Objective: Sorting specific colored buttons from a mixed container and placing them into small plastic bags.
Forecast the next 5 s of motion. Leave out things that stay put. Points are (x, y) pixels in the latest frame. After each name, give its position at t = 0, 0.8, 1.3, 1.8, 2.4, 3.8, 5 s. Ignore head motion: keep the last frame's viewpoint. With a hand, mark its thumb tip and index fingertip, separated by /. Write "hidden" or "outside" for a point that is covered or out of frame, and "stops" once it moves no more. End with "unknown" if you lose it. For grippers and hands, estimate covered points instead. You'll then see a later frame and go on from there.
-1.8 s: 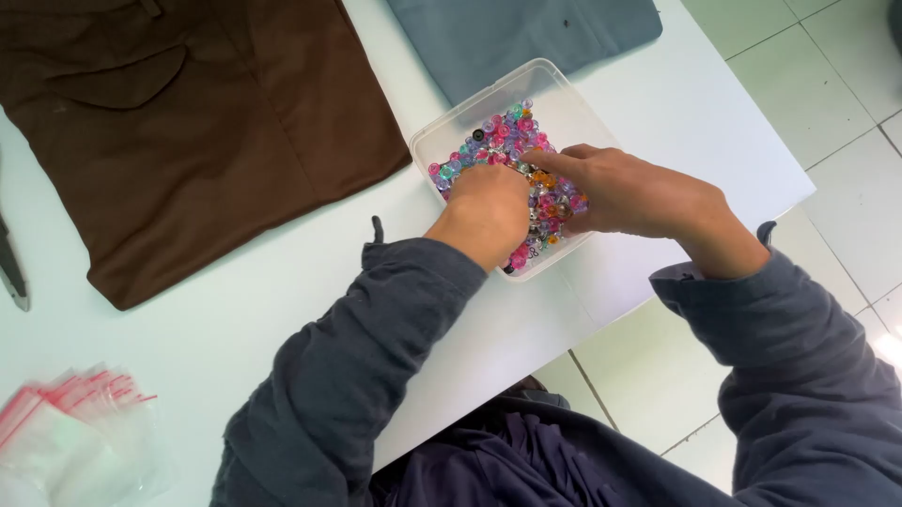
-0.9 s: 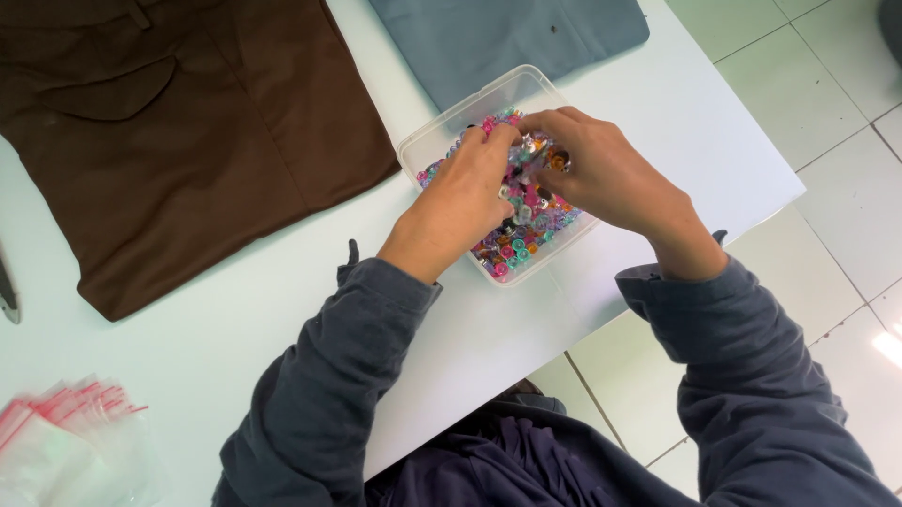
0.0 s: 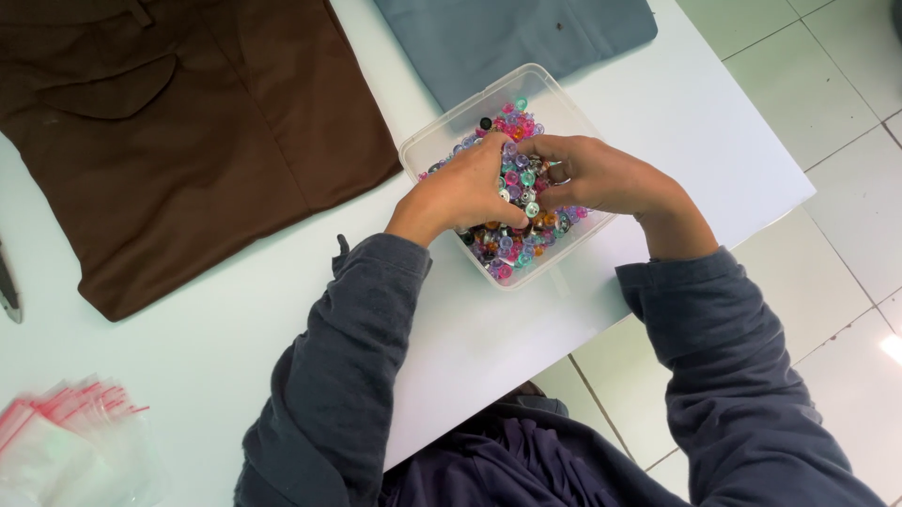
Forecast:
left hand: (524, 235)/(503, 146) (486, 252)/(503, 182) (469, 212)/(489, 175) (444, 199)/(471, 196) (456, 199)/(469, 205) (470, 196)/(486, 195) (460, 212)/(479, 184)
right hand: (547, 202)/(509, 154) (513, 278)/(514, 196) (538, 224)/(507, 181) (539, 207)/(524, 197) (506, 198)/(509, 219) (551, 168)/(497, 121) (549, 180)/(512, 183)

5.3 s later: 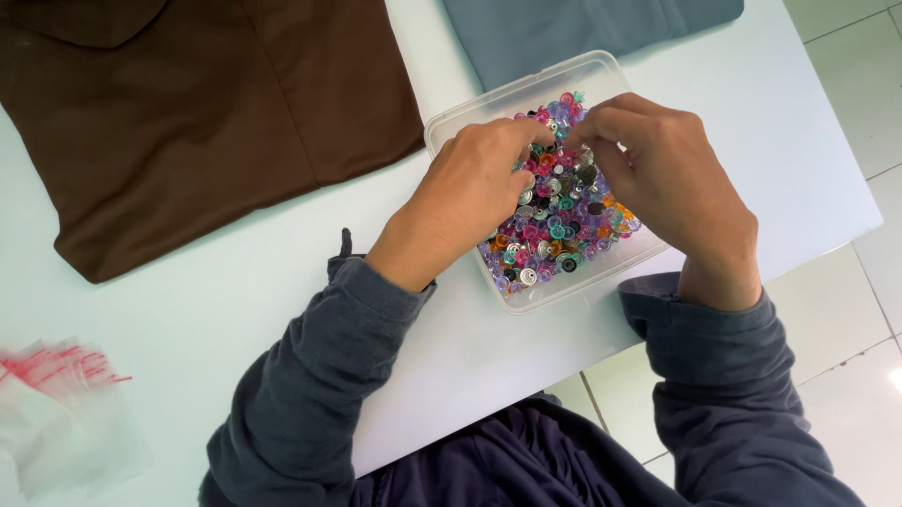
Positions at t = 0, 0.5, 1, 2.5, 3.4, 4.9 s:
left hand: (515, 173)/(549, 138) (490, 167)/(508, 143) (496, 172)/(519, 113) (312, 308)/(318, 270) (321, 304)/(312, 283) (506, 219)/(504, 223)
right hand: (600, 136)/(572, 149) (533, 169)/(526, 164) (524, 191)/(521, 179) (326, 301)/(311, 288) (342, 283)/(333, 275) (538, 245)/(537, 225)

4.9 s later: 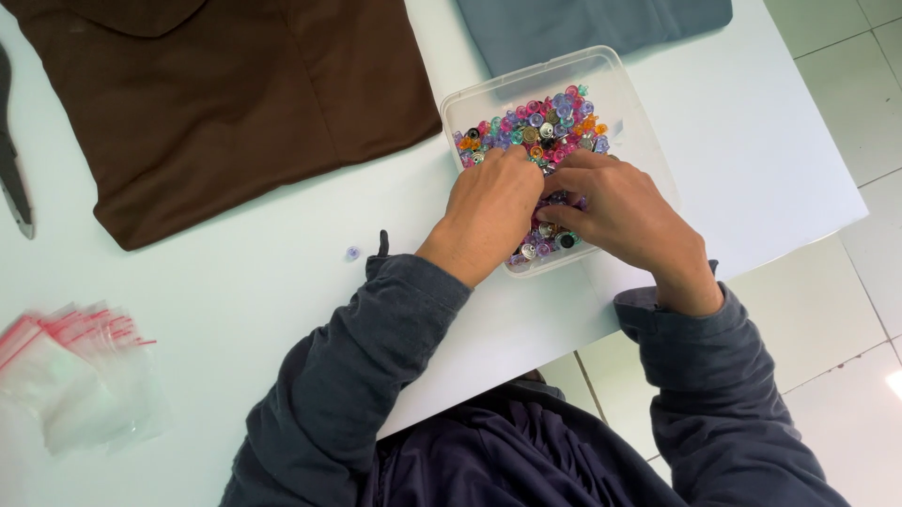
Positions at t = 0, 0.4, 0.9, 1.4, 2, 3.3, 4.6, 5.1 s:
translucent lavender button: hidden (540, 186) (388, 224) (351, 249) stops
left hand: (515, 197)/(512, 201) (529, 192)/(524, 192) (371, 238)/(367, 250) (343, 273)/(335, 250) (349, 268)/(340, 253) (538, 198)/(532, 199) (341, 270)/(335, 253) (340, 268)/(335, 256)
right hand: (545, 217)/(544, 199) (542, 195)/(542, 186) (390, 229)/(381, 217) (358, 250)/(351, 246) (362, 244)/(347, 240) (556, 204)/(556, 190) (368, 263)/(361, 259) (358, 257)/(352, 253)

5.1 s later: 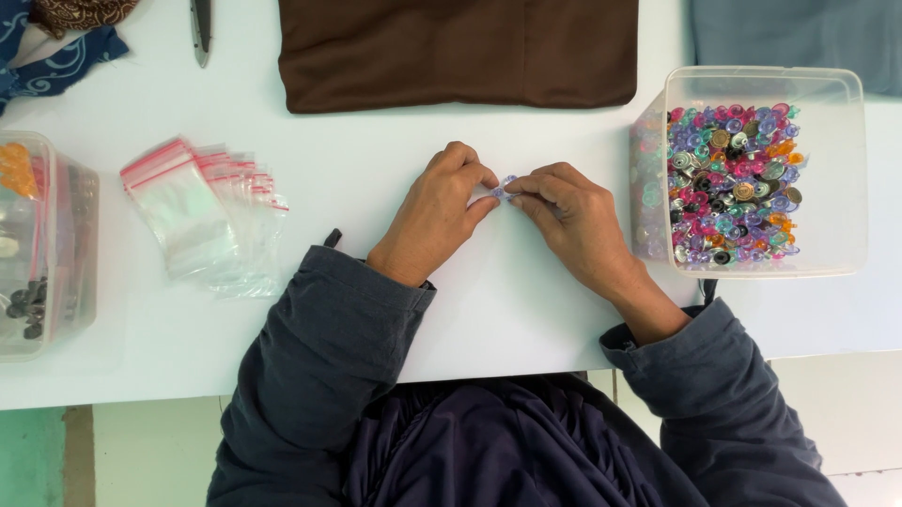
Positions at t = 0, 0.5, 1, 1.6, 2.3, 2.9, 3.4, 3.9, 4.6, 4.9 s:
translucent lavender button: hidden hidden hidden hidden (678, 202) (530, 192) (522, 191) stops
left hand: (488, 199)/(488, 185) (524, 171)/(529, 163) (692, 197)/(707, 212) (702, 197)/(696, 199) (689, 198)/(657, 217) (518, 222)/(502, 161) (509, 207)/(502, 178) (504, 197)/(499, 157) (705, 227)/(718, 238) (704, 220)/(701, 220)
right hand: (518, 194)/(512, 188) (556, 213)/(551, 206) (777, 214)/(758, 203) (739, 219)/(734, 206) (666, 211)/(684, 203) (535, 196)/(533, 184) (531, 195)/(529, 179) (535, 199)/(533, 174) (766, 233)/(765, 225) (745, 237)/(748, 225)

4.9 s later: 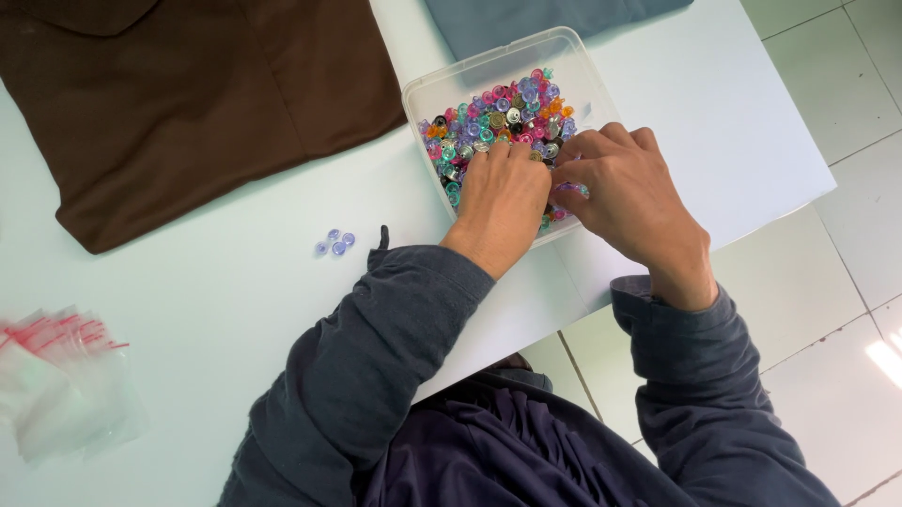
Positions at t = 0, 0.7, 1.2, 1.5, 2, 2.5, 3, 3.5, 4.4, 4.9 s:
translucent lavender button: hidden (410, 217) (340, 231) (347, 225) stops
translucent lavender button: hidden hidden hidden hidden hidden hidden hidden hidden (522, 144) (460, 173)
left hand: (531, 193)/(526, 195) (390, 214)/(381, 260) (325, 256)/(314, 223) (344, 253)/(325, 227) (339, 254)/(327, 231) (340, 199)/(343, 181) (523, 165)/(522, 170) (500, 150)/(500, 145) (512, 143)/(522, 127) (450, 179)/(463, 158)
right hand: (557, 199)/(554, 187) (409, 219)/(405, 203) (345, 232)/(342, 227) (350, 222)/(352, 220) (346, 219)/(344, 214) (393, 213)/(369, 211) (560, 168)/(544, 164) (535, 162)/(526, 143) (528, 146)/(527, 135) (458, 183)/(469, 164)

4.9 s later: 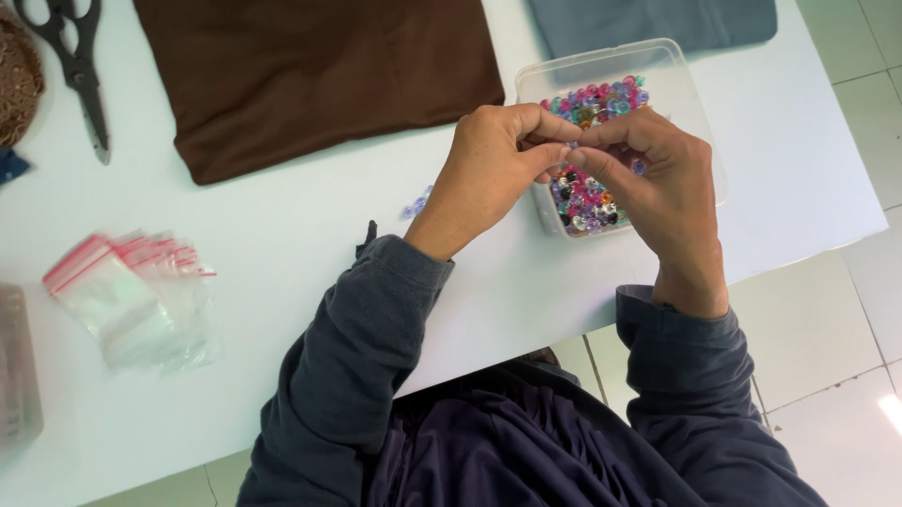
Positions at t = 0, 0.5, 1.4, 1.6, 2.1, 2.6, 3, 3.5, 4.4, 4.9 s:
translucent lavender button: (574, 145) (434, 182) (437, 194) (436, 198) (436, 198) (436, 198) (436, 198) hidden hidden hidden
translucent lavender button: hidden hidden hidden hidden hidden hidden (600, 175) (430, 193) (435, 193) hidden
left hand: (564, 149)/(579, 132) (411, 195)/(421, 168) (416, 215)/(409, 192) (419, 202)/(411, 168) (610, 184)/(615, 186) (633, 184)/(614, 181) (598, 172)/(589, 189) (391, 208)/(399, 186) (401, 215)/(406, 184) (303, 295)/(298, 262)
right hand: (566, 156)/(578, 140) (441, 183)/(442, 176) (449, 193)/(445, 183) (456, 193)/(444, 175) (649, 178)/(647, 166) (654, 174)/(654, 169) (592, 193)/(598, 168) (440, 196)/(428, 183) (447, 194)/(436, 181) (384, 212)/(367, 211)

